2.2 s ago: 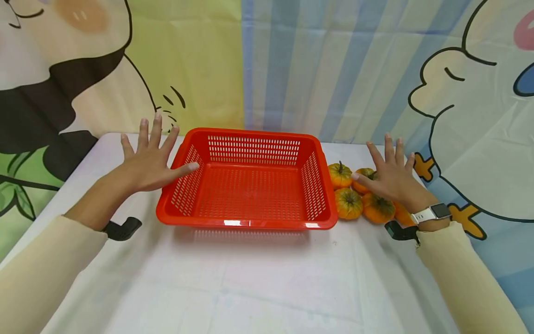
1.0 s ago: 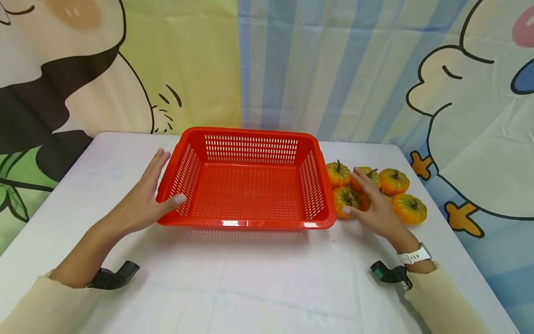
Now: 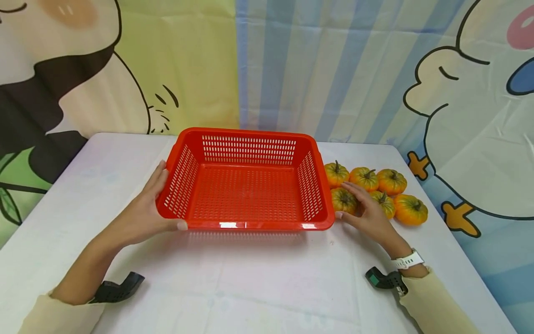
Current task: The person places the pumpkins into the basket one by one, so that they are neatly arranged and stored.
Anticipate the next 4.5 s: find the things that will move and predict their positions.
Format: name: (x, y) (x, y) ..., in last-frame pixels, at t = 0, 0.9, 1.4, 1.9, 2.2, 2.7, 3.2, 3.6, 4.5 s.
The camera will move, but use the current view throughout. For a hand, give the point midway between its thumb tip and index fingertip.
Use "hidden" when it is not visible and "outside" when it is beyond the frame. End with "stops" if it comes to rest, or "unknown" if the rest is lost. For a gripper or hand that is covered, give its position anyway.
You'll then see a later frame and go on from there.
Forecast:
small orange pumpkin: (343, 201) (342, 202) (342, 202) (344, 198) (348, 193) (350, 181) (343, 172) (330, 167) (291, 154)
right hand: (338, 200) (336, 200) (336, 200) (342, 194) (347, 189) (348, 178) (341, 169) (327, 165) (289, 151)

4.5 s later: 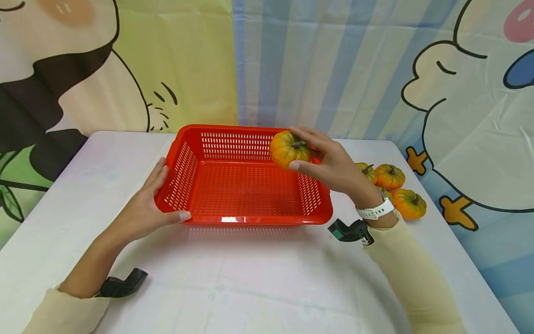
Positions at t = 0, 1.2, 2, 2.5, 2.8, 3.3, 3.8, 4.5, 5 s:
small orange pumpkin: (290, 150) (220, 157) (203, 161) (205, 152) (207, 153) (211, 159) (215, 166) stops
right hand: (288, 147) (213, 154) (195, 158) (196, 150) (198, 149) (203, 156) (208, 163) (211, 163) (215, 162)

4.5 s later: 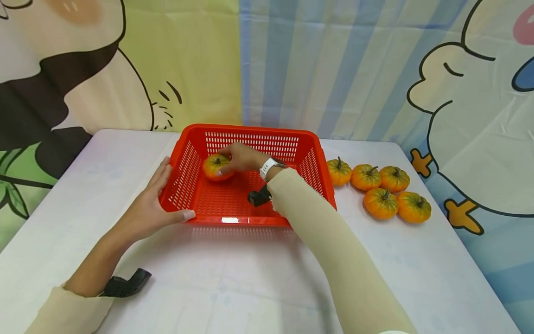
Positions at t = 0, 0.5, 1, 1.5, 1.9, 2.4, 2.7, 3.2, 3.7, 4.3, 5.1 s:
right hand: (214, 162) (219, 162) (216, 161) (217, 153) (214, 148) (228, 136) (239, 124) (275, 119) (305, 118) (341, 130) (344, 153)

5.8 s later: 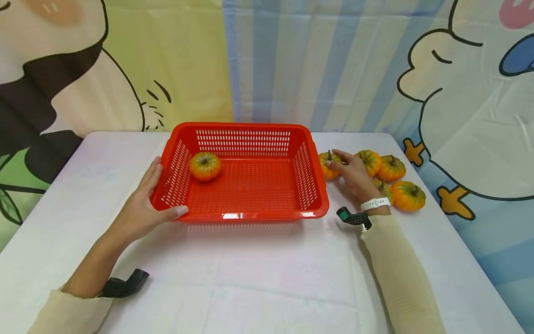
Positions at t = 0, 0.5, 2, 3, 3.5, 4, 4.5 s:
small orange pumpkin: (330, 164) (326, 164) (328, 146) (324, 129) (305, 127) (281, 129) (260, 132)
right hand: (328, 156) (325, 157) (335, 137) (330, 119) (309, 116) (285, 118) (263, 122)

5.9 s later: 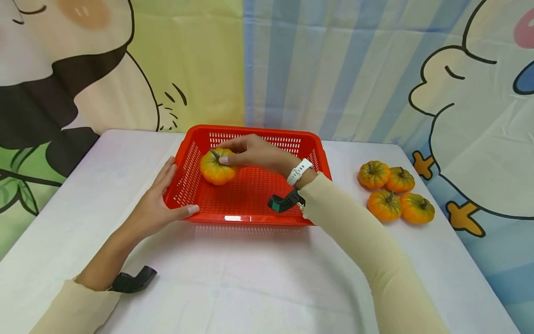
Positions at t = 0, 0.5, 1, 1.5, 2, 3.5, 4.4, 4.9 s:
small orange pumpkin: (219, 166) (204, 172) (197, 176) (196, 192) (198, 194) (212, 199) stops
right hand: (215, 155) (200, 161) (191, 168) (187, 184) (192, 184) (211, 190) (218, 184) (228, 171)

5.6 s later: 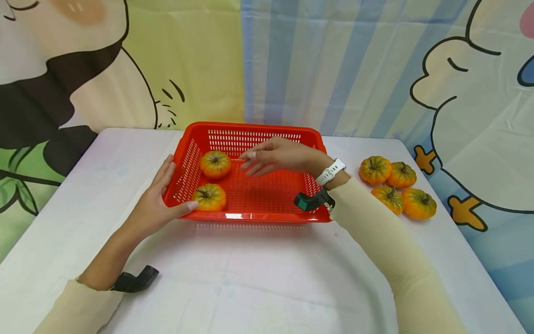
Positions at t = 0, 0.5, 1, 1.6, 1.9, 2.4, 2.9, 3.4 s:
right hand: (242, 159) (269, 157) (311, 154) (355, 171) (381, 178) (403, 184) (398, 190) (385, 190)

